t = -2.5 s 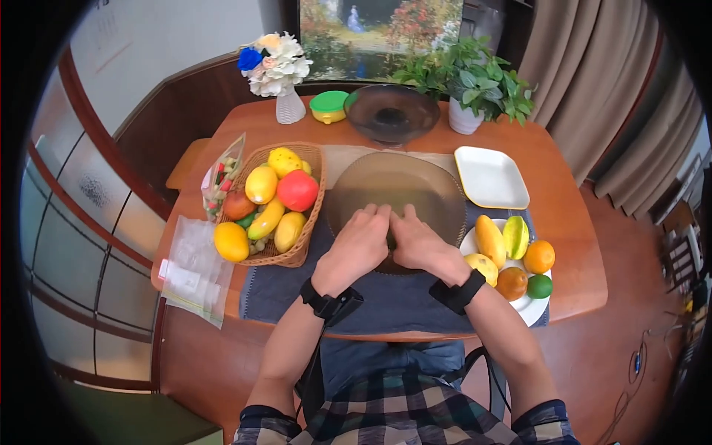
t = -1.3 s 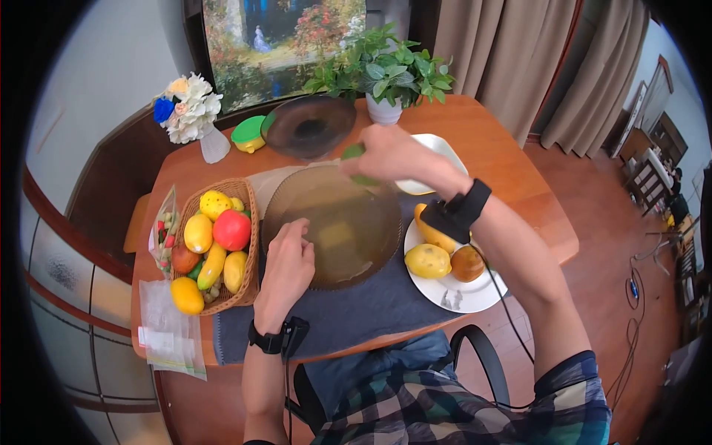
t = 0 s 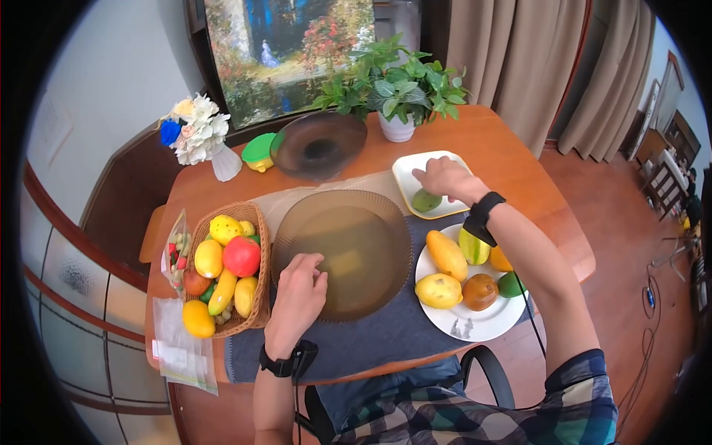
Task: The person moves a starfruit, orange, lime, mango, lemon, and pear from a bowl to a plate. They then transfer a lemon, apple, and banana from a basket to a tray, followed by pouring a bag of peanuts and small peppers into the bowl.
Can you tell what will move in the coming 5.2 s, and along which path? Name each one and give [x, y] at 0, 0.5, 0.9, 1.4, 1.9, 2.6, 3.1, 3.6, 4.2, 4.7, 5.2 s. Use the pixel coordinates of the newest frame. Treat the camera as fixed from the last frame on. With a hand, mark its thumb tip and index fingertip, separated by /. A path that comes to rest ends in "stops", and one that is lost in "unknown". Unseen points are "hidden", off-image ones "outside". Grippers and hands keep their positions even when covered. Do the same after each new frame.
plump golden mango: [199, 319] [199, 319] [199, 319] [176, 313] [345, 277] [342, 282] [343, 273] [336, 268] [338, 268] [331, 271] [329, 256]
left hand: [320, 274]/[319, 258] [277, 272]/[276, 255] [204, 319]/[189, 304] [182, 319]/[163, 299] [340, 291]/[340, 255] [332, 296]/[339, 264] [345, 287]/[342, 253] [344, 278]/[325, 249] [331, 287]/[332, 252] [325, 290]/[325, 253] [300, 269]/[291, 240]
right hand: [413, 168]/[434, 175] [323, 280]/[325, 273] [329, 276]/[324, 277] [337, 280]/[333, 280] [360, 272]/[347, 240] [355, 289]/[350, 266] [355, 286]/[350, 261] [361, 283]/[349, 248] [354, 286]/[353, 261] [343, 287]/[341, 251] [338, 279]/[352, 254]

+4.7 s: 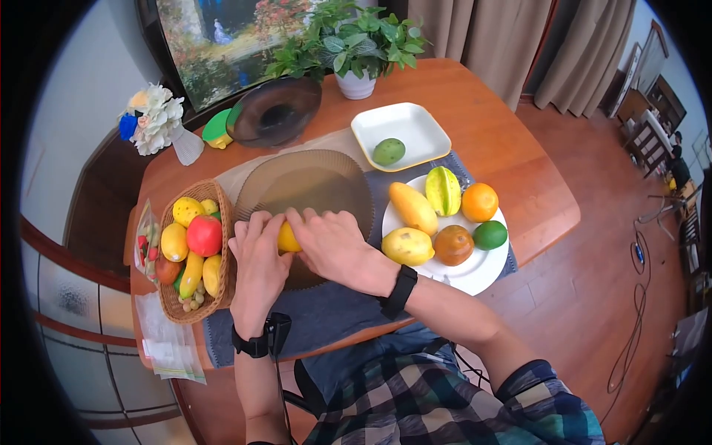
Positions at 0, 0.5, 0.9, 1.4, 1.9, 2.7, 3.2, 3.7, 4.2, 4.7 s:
plump golden mango: [290, 237] [285, 220] [286, 207] [408, 202] [456, 279] [457, 275] [455, 275] [448, 276] stops
left hand: [288, 258]/[282, 218] [258, 239]/[244, 209] [261, 246]/[248, 220] [263, 250]/[254, 227] [265, 252]/[259, 229] [264, 252]/[259, 232] [263, 253]/[258, 233] [263, 252]/[257, 232] [244, 253]/[237, 234] [189, 289]/[176, 271]
right hand: [305, 253]/[299, 215] [298, 244]/[309, 216] [297, 231]/[315, 203] [421, 231]/[417, 174] [469, 301]/[471, 258] [466, 297]/[474, 256] [468, 295]/[472, 262] [467, 284]/[477, 249] [307, 243]/[298, 222] [301, 232]/[301, 230]

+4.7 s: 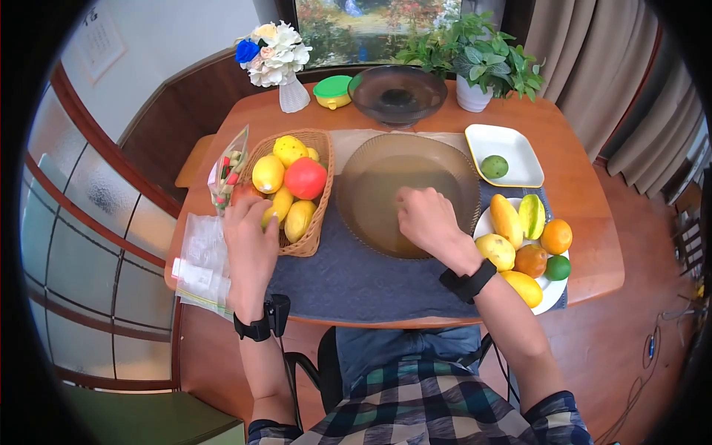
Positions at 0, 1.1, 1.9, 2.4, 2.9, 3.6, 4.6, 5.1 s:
bright red apple: [305, 178] [307, 178] [401, 206] [402, 203] [403, 201] [402, 207] [403, 204] [396, 209]
left hand: [271, 224]/[265, 201] [306, 201]/[312, 159] [402, 223]/[403, 190] [401, 223]/[412, 186] [394, 221]/[401, 184] [391, 224]/[403, 186] [390, 227]/[398, 180] [396, 228]/[393, 196]
right hand: [409, 209]/[407, 207] [410, 216]/[411, 219] [409, 225]/[409, 174] [407, 220]/[411, 191] [408, 220]/[411, 188] [403, 228]/[410, 190] [405, 225]/[411, 189] [405, 230]/[402, 181]

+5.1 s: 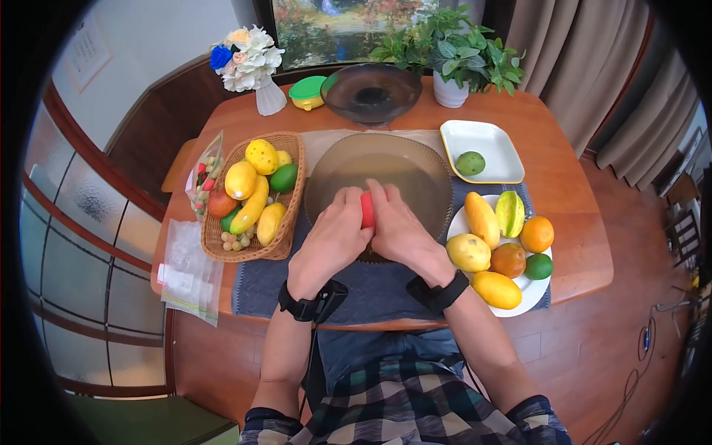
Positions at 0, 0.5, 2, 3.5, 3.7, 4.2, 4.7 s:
bright red apple: [365, 210] [366, 213] [375, 196] [462, 137] stops
left hand: [364, 230]/[361, 197] [357, 232]/[364, 191] [344, 211]/[337, 176] [344, 228]/[344, 207] [331, 220]/[330, 199] [233, 195]/[226, 171] [244, 186]/[235, 150]
right hand: [375, 231]/[371, 182] [377, 230]/[372, 189] [371, 217]/[386, 181] [456, 134]/[478, 125] [466, 118]/[472, 98] [358, 221]/[356, 208] [372, 226]/[365, 214]

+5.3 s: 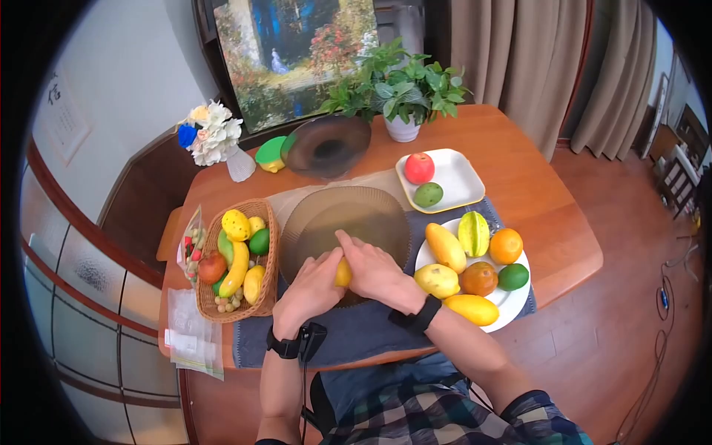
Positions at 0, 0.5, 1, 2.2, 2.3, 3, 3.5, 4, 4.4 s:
glossy yellow lemon: [343, 271] [342, 269] [347, 267] [343, 266] [343, 263] [340, 264] [338, 260] [343, 248] [417, 150]
left hand: [342, 290]/[345, 256] [338, 278]/[343, 253] [342, 282]/[341, 249] [338, 282]/[344, 245] [337, 281]/[341, 242] [336, 283]/[332, 253] [336, 278]/[331, 242] [320, 269]/[306, 238] [320, 273]/[311, 248]
right hand: [350, 272]/[340, 230] [351, 283]/[350, 254] [349, 279]/[347, 251] [352, 279]/[353, 259] [355, 275]/[355, 254] [353, 278]/[350, 252] [351, 273]/[338, 240] [347, 266]/[347, 228] [414, 168]/[427, 140]

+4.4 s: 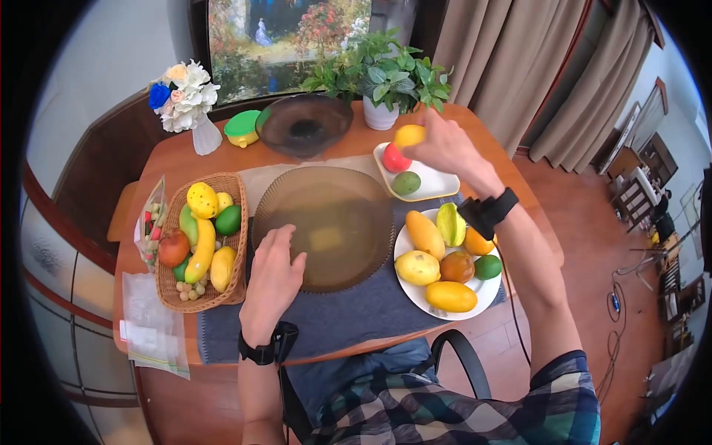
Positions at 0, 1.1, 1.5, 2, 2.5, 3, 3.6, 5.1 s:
glossy yellow lemon: [411, 137] [431, 179] stops
yellow banana: [204, 249] [204, 249] [204, 249] [206, 243] [185, 229] [317, 245] [330, 242] [315, 232]
right hand: [406, 154]/[420, 129] [424, 164]/[434, 167] [427, 157]/[440, 150] [309, 239]/[305, 223] [324, 250]/[316, 240] [329, 244]/[318, 227] [329, 254]/[329, 242] [323, 249]/[320, 222]

